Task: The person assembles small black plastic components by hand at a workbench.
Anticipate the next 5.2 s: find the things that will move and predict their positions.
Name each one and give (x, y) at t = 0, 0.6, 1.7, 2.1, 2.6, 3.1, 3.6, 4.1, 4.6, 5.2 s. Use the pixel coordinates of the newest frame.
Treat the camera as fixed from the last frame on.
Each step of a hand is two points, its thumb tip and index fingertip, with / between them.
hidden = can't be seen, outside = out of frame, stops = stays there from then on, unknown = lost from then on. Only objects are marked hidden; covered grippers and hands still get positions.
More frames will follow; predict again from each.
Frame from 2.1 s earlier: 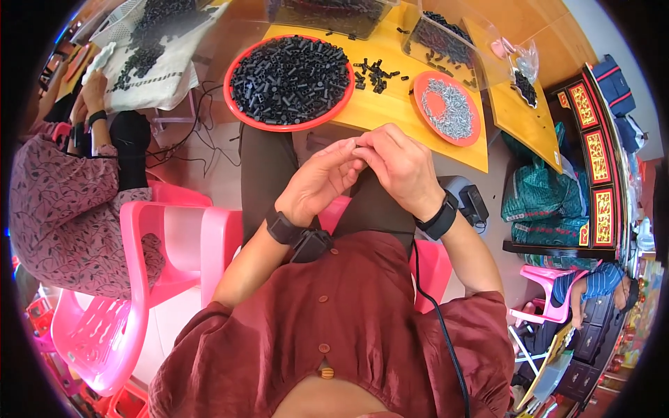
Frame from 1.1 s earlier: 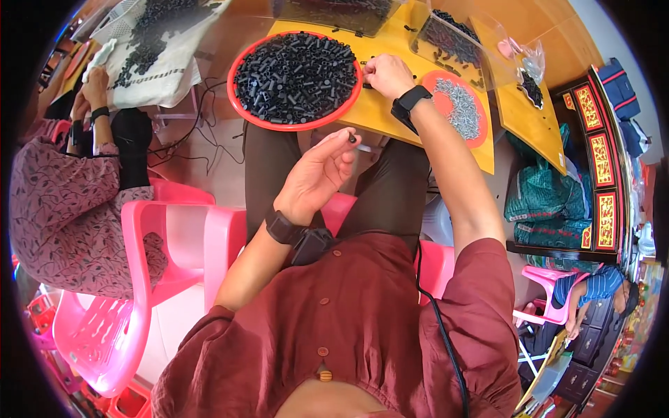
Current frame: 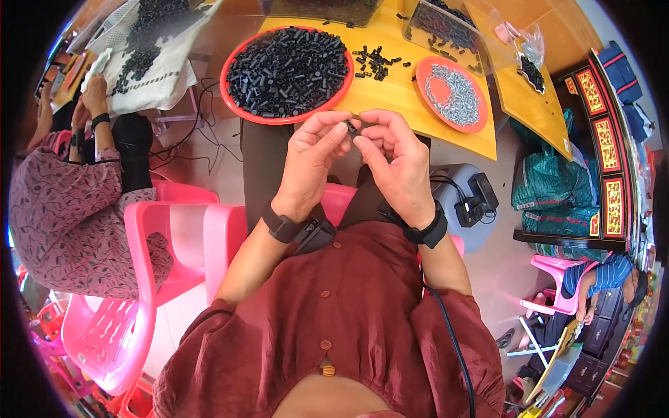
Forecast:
small black plastic sleeve: (349, 126) (356, 132) (379, 151) (383, 162) (381, 156) hidden hidden hidden hidden hidden
small black plastic plunger: (354, 134) (359, 137) (379, 156) hidden hidden hidden hidden hidden hidden hidden
left hand: (341, 126)/(348, 115) (350, 131)/(358, 120) (372, 142)/(382, 160) (379, 151)/(386, 170) (367, 135)/(384, 160) (352, 128)/(374, 144) (353, 130)/(369, 144) (336, 125)/(354, 122) (335, 128)/(344, 127) (334, 121)/(345, 117)
right hand: (362, 141)/(368, 119) (365, 144)/(374, 119) (374, 166)/(387, 142) (381, 172)/(400, 158) (377, 163)/(393, 155) (429, 22)/(446, 24) (381, 78)/(387, 74) (356, 135)/(358, 127) (446, 96)/(450, 96) (419, 92)/(419, 94)

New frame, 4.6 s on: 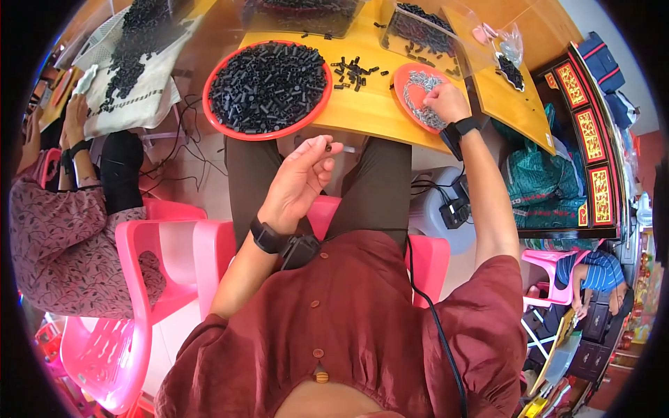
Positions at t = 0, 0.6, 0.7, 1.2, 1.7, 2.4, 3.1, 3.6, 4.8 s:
small black plastic plunger: hidden hidden hidden hidden hidden hidden (343, 126) (333, 149) (337, 157)
left hand: (318, 142)/(327, 140) (317, 135)/(327, 130) (316, 136)/(327, 131) (327, 141)/(337, 135) (326, 141)/(337, 137) (315, 137)/(322, 132) (309, 134)/(318, 126) (318, 140)/(325, 132) (325, 146)/(330, 137)
right hand: (427, 102)/(431, 102) (401, 101)/(400, 102) (372, 127)/(368, 122) (344, 153)/(351, 139) (346, 154)/(344, 142) (356, 86)/(356, 84) (347, 130)/(348, 128) (338, 156)/(343, 141) (346, 159)/(367, 150)

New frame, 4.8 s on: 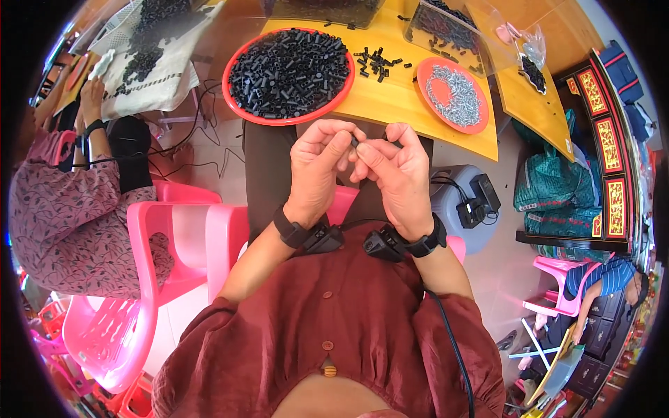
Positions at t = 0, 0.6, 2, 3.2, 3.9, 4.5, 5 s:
small black plastic sleeve: (353, 141) (357, 139) (369, 141) (390, 176) (387, 168) hidden hidden
left hand: (345, 133)/(350, 125) (349, 133)/(366, 130) (362, 137)/(364, 122) (386, 171)/(393, 162) (379, 154)/(389, 154) (358, 142)/(367, 144) (357, 137)/(361, 140)
right hand: (365, 148)/(387, 140) (369, 149)/(391, 142) (374, 163)/(390, 137) (388, 190)/(381, 165) (384, 181)/(394, 169) (393, 175)/(415, 173) (377, 61)/(379, 50)

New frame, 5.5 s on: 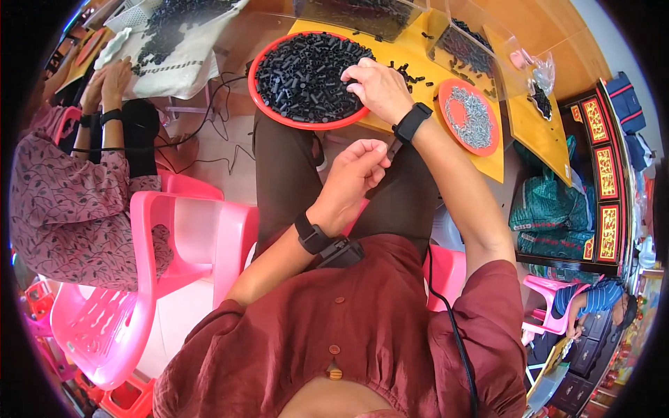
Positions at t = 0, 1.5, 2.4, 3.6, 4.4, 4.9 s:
left hand: (381, 147)/(384, 149) (374, 149)/(385, 146) (368, 145)/(379, 139) (374, 145)/(380, 141) (359, 139)/(367, 140) unknown
right hand: (352, 87)/(349, 80) (397, 159)/(396, 152) (465, 109)/(470, 112) (389, 156)/(395, 141) (399, 89)/(404, 86) (404, 83)/(399, 79)

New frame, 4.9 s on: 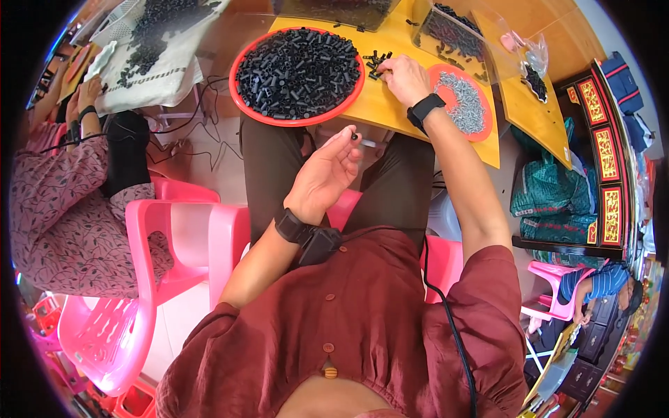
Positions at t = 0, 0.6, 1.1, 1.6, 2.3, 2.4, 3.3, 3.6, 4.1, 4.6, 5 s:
small black plastic sleeve: (355, 136) (354, 137) (364, 138) (368, 137) (370, 140) (375, 143) (401, 173) (403, 174) (397, 183) hidden hidden
small black plastic plunger: hidden (395, 76) (372, 144) (375, 143) (374, 148) (377, 152) hidden hidden hidden hidden hidden
right hand: (389, 73)/(383, 69) (397, 80)/(394, 73) (374, 153)/(377, 143) (377, 153)/(382, 142) (374, 156)/(388, 152) (378, 161)/(393, 147) (400, 183)/(419, 166) (401, 184)/(423, 171) (397, 190)/(419, 179) (436, 50)/(437, 43) (399, 88)/(396, 83)

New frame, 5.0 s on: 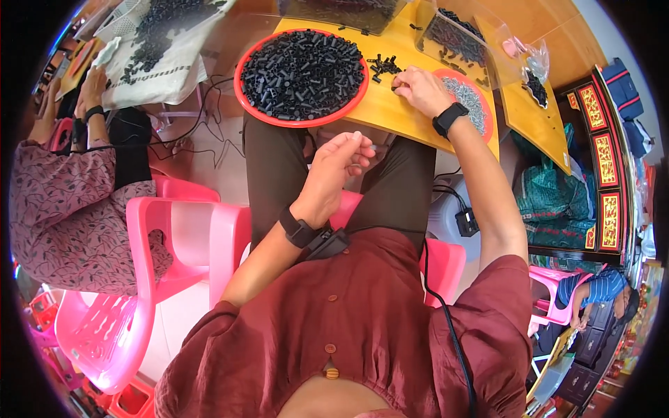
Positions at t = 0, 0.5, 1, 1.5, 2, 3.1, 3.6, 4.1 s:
small black plastic sleeve: (394, 89) (384, 114) (369, 150) stops
right hand: (401, 91)/(398, 86) (378, 149)/(379, 142) (460, 100)/(460, 99) (459, 98)/(460, 95) (456, 101)/(457, 99) (446, 111)/(452, 112) (448, 108)/(450, 108) (445, 94)/(448, 91)

